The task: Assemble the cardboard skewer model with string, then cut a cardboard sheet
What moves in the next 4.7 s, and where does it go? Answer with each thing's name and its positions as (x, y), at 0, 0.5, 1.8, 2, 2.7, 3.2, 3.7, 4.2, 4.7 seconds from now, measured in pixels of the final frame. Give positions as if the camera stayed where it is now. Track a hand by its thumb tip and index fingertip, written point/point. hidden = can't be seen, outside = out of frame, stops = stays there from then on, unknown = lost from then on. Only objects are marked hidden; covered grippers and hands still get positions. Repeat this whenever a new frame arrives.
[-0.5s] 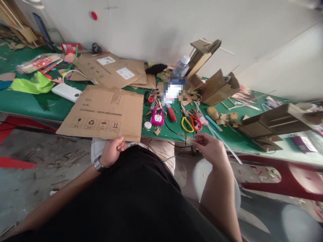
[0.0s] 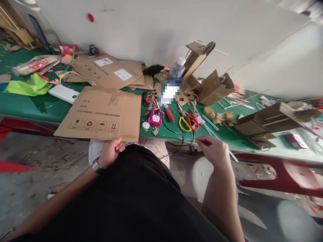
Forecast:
printed cardboard sheet with taped edges: (103, 113) (103, 113) (108, 111) (103, 108) (92, 104) (98, 104) (87, 104) (81, 101) (80, 103)
left hand: (124, 138)/(114, 147) (124, 137)/(115, 147) (128, 137)/(128, 146) (126, 138)/(127, 146) (126, 140)/(129, 143) (126, 140)/(130, 144) (126, 142)/(131, 147) (129, 146)/(132, 145) (129, 146)/(132, 145)
right hand: (197, 140)/(196, 140) (195, 147)/(192, 143) (140, 139)/(142, 135) (140, 139)/(142, 135) (142, 140)/(142, 138) (142, 141)/(144, 138) (143, 140)/(144, 137) (144, 139)/(144, 141) (145, 138)/(145, 137)

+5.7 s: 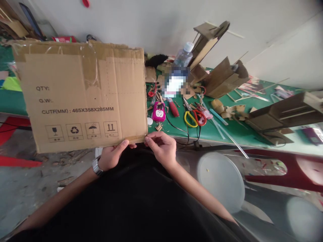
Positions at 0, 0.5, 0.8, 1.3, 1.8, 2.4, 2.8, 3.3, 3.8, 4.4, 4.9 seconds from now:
printed cardboard sheet with taped edges: (86, 101) (86, 99) (85, 99) (86, 98) (83, 97) (79, 97) (77, 96) stops
left hand: (127, 140)/(133, 146) (127, 140)/(133, 146) (127, 140)/(132, 146) (127, 141)/(132, 147) (127, 142)/(133, 147) (128, 142)/(134, 146) (129, 143)/(135, 145) (130, 147)/(135, 145) stops
right hand: (146, 138)/(147, 137) (146, 138)/(147, 137) (145, 139)/(147, 136) (145, 139)/(147, 139) (146, 138)/(148, 138) (146, 138)/(149, 135) (147, 137)/(148, 137) (150, 137)/(150, 140) (151, 140)/(151, 143) stops

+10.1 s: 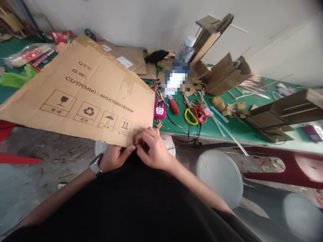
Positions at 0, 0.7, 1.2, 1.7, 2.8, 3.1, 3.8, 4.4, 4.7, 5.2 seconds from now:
printed cardboard sheet with taped edges: (100, 93) (98, 93) (99, 91) (98, 88) (103, 91) (100, 89) (103, 99) (117, 110) (118, 112) (119, 113)
left hand: (134, 148)/(138, 139) (134, 150)/(139, 139) (134, 150)/(139, 138) (133, 151)/(138, 139) (134, 153)/(138, 148) (123, 144)/(124, 150) (122, 139)/(129, 150) (142, 144)/(146, 145) (154, 134)/(157, 136) (153, 135)/(155, 139)
right hand: (139, 145)/(138, 146) (137, 144)/(137, 145) (137, 144)/(136, 145) (137, 144)/(135, 145) (137, 148)/(137, 149) (139, 149)/(139, 146) (137, 144)/(136, 136) (151, 137)/(148, 136) (151, 141)/(148, 139) (150, 142)/(148, 139)

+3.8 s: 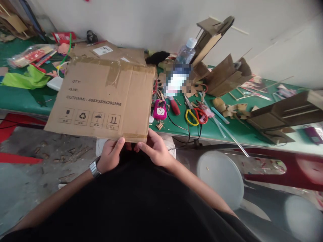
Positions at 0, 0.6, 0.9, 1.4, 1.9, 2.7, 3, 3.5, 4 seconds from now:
printed cardboard sheet with taped edges: (105, 99) (118, 111) (120, 112) (120, 113) (120, 114) (123, 113) (125, 114) (123, 115) (123, 117)
left hand: (124, 139)/(130, 150) (143, 144)/(148, 145) (156, 134)/(158, 136) (154, 136)/(156, 139) (152, 137)/(157, 138) (153, 136)/(160, 135) (147, 139)/(148, 130) (143, 140)/(144, 130) (144, 140)/(145, 131)
right hand: (139, 145)/(137, 136) (152, 138)/(149, 137) (152, 142)/(150, 140) (151, 142)/(149, 139) (151, 143)/(149, 139) (153, 142)/(150, 140) (158, 137)/(164, 129) (160, 135)/(162, 134) (159, 135)/(161, 133)

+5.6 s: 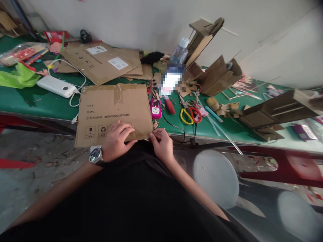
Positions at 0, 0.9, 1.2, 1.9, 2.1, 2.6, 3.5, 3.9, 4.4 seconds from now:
right hand: (150, 133)/(153, 135) (155, 133)/(154, 134) (155, 132)/(155, 132) (157, 132)/(156, 129) (156, 133)/(153, 130) (155, 133)/(154, 135) (155, 134)/(153, 134) (155, 133)/(153, 135) (152, 133)/(152, 135)

